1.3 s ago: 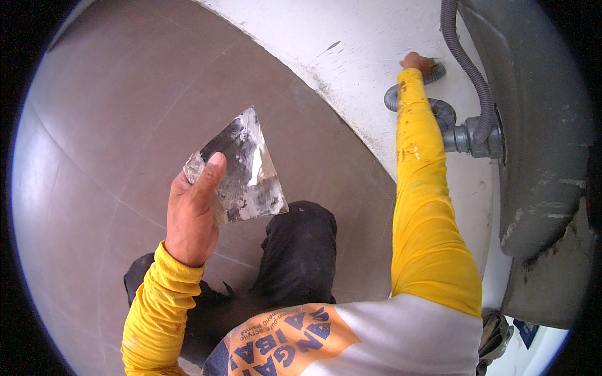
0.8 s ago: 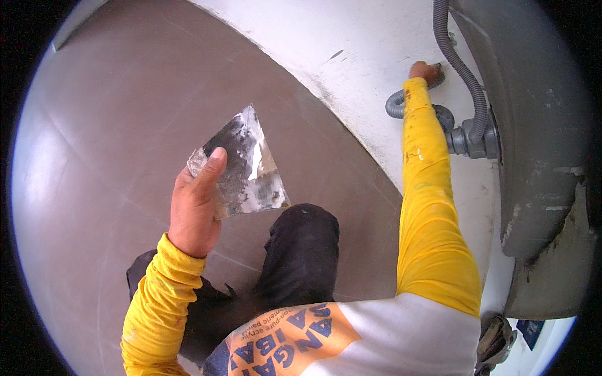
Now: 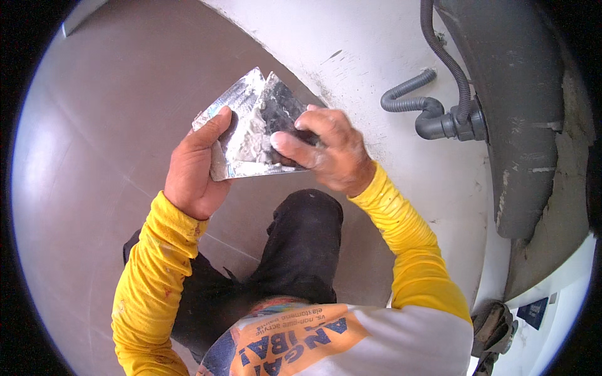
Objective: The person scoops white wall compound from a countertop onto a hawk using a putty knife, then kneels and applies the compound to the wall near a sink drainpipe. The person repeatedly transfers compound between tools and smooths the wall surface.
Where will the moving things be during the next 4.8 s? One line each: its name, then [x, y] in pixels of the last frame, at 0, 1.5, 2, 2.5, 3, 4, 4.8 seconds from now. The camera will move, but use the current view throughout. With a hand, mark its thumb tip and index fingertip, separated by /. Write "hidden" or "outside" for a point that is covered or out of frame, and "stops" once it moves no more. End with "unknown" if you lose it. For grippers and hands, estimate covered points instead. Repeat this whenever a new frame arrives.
wide silver putty blade: [235, 127] [235, 101] [224, 98] [229, 99] [208, 92] [167, 81] hidden
dark metal putty knife: [276, 118] [304, 119] [267, 138] [292, 120] [266, 135] [284, 99] hidden
left hand: [225, 108]/[246, 107] [201, 102]/[221, 87] [174, 92]/[202, 78] [186, 93]/[206, 82] [169, 99]/[182, 73] [136, 90]/[152, 73] unknown
right hand: [298, 152]/[274, 144] [325, 131]/[318, 139] [294, 130]/[282, 145] [308, 129]/[299, 131] [279, 135]/[295, 109] [305, 106]/[295, 89] unknown

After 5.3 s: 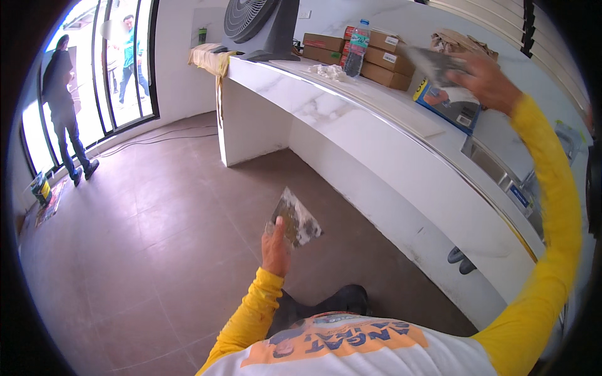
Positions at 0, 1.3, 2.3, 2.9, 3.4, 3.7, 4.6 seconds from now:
wide silver putty blade: [295, 220] [231, 207] [229, 254] [230, 277] [207, 242] [197, 233] [254, 231]
dark metal putty knife: [433, 64] hidden [244, 234] [288, 220] [250, 253] [257, 240] [290, 217]
left hand: [284, 239]/[281, 214] [208, 207]/[217, 197] [218, 248]/[226, 244] [215, 271]/[224, 267] [190, 239]/[198, 226] [186, 236]/[195, 226] [243, 226]/[250, 226]
right hand: [453, 74]/[453, 58] [319, 21]/[314, 10] [258, 256]/[237, 248] [285, 228]/[286, 226] [246, 263]/[254, 251] [260, 254]/[271, 245] [302, 214]/[302, 213]

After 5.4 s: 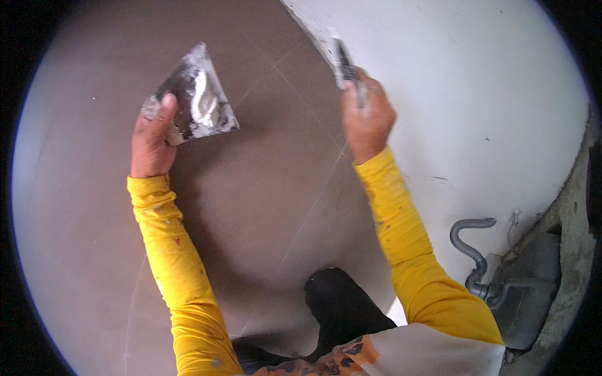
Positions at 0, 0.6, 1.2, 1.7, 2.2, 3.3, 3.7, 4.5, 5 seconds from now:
wide silver putty blade: [195, 99] [191, 92] [189, 92] [189, 92] [191, 89] [196, 88] stops
dark metal putty knife: [346, 68] [375, 127] [372, 123] [372, 112] [365, 104] [361, 91] [361, 91] [380, 125] [377, 122]
left hand: [166, 101]/[180, 94] [156, 96]/[170, 84] [154, 97]/[168, 84] [152, 95]/[168, 84] [157, 94]/[172, 81] [160, 91]/[177, 75] stops
right hand: [347, 89]/[355, 76] [378, 133]/[383, 126] [375, 129]/[384, 125] [374, 117]/[383, 116] [369, 107]/[379, 101] [365, 93]/[375, 85] [366, 91]/[375, 85] [382, 127]/[392, 122] [381, 125]/[391, 121]

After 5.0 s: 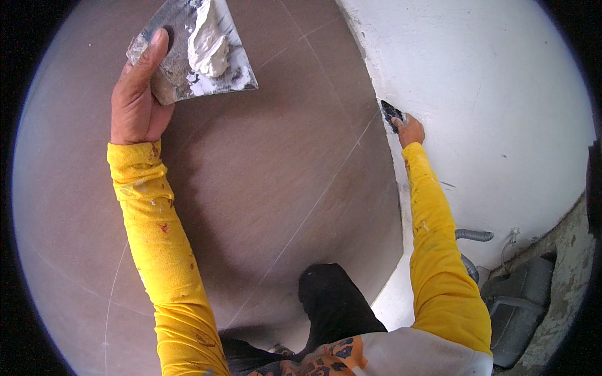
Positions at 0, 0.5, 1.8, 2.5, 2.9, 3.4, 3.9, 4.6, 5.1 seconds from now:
wide silver putty blade: [195, 50] [198, 54] [202, 38] [205, 37] [206, 33] [206, 32] [206, 32] [210, 29] [211, 32]
dark metal putty knife: [390, 115] [425, 115] [299, 59] [381, 60] [379, 58] [400, 57] [385, 65] [401, 69] [382, 58]
left hand: [146, 51]/[173, 31] [151, 48]/[174, 32] [177, 30]/[201, 27] [169, 36]/[188, 26] [169, 31]/[188, 21] [169, 29]/[187, 20] [169, 29]/[189, 17] [174, 26]/[192, 16] [176, 28]/[193, 18]
right hand: [395, 118]/[405, 116] [423, 121]/[428, 122] [309, 78]/[321, 63] [385, 61]/[395, 53] [385, 59]/[396, 49] [397, 61]/[408, 58] [389, 66]/[401, 57] [400, 77]/[411, 74] [385, 59]/[397, 51]

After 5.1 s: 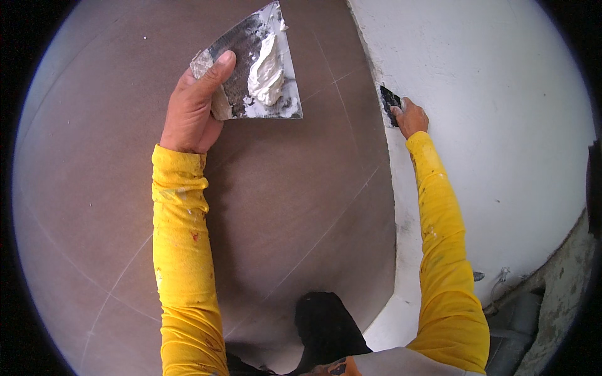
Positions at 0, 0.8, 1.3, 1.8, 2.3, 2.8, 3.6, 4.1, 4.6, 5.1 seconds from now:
wide silver putty blade: [252, 70] [267, 72] [274, 77] [272, 77] [265, 100] [232, 112] [245, 107] stops
dark metal putty knife: [390, 105] [407, 96] [353, 99] [333, 102] [355, 72] [307, 140] [399, 101] [387, 105] [392, 102] [389, 98]
left hand: [223, 59]/[237, 51] [245, 66]/[253, 65] [248, 59]/[266, 51] [252, 61]/[267, 48] [254, 76]/[263, 72] [215, 84]/[235, 78] [238, 96]/[246, 90] [238, 96]/[246, 86] stops
right hand: [393, 107]/[405, 100] [408, 100]/[418, 97] [357, 118]/[346, 102] [326, 109]/[341, 99] [379, 57]/[351, 57] [322, 113]/[311, 111] [401, 106]/[414, 105] [390, 108]/[400, 107] [392, 111]/[402, 111] [396, 106]/[399, 101]

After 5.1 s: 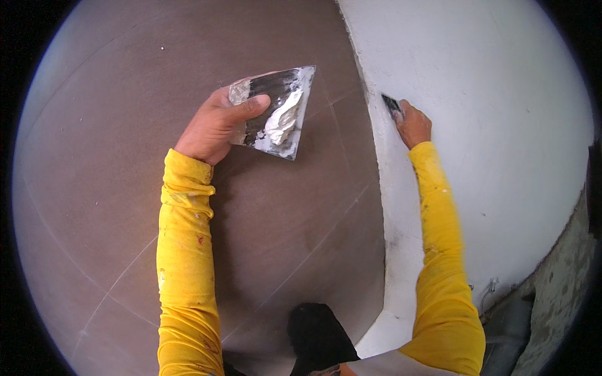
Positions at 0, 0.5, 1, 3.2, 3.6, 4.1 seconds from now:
dark metal putty knife: [391, 106] [387, 85] [396, 137] [380, 113] [386, 111] [381, 108]
right hand: [398, 114]/[401, 109] [396, 90]/[396, 83] [403, 140]/[408, 138] [386, 113]/[395, 110] [390, 112]/[399, 110] [386, 106]/[395, 100]

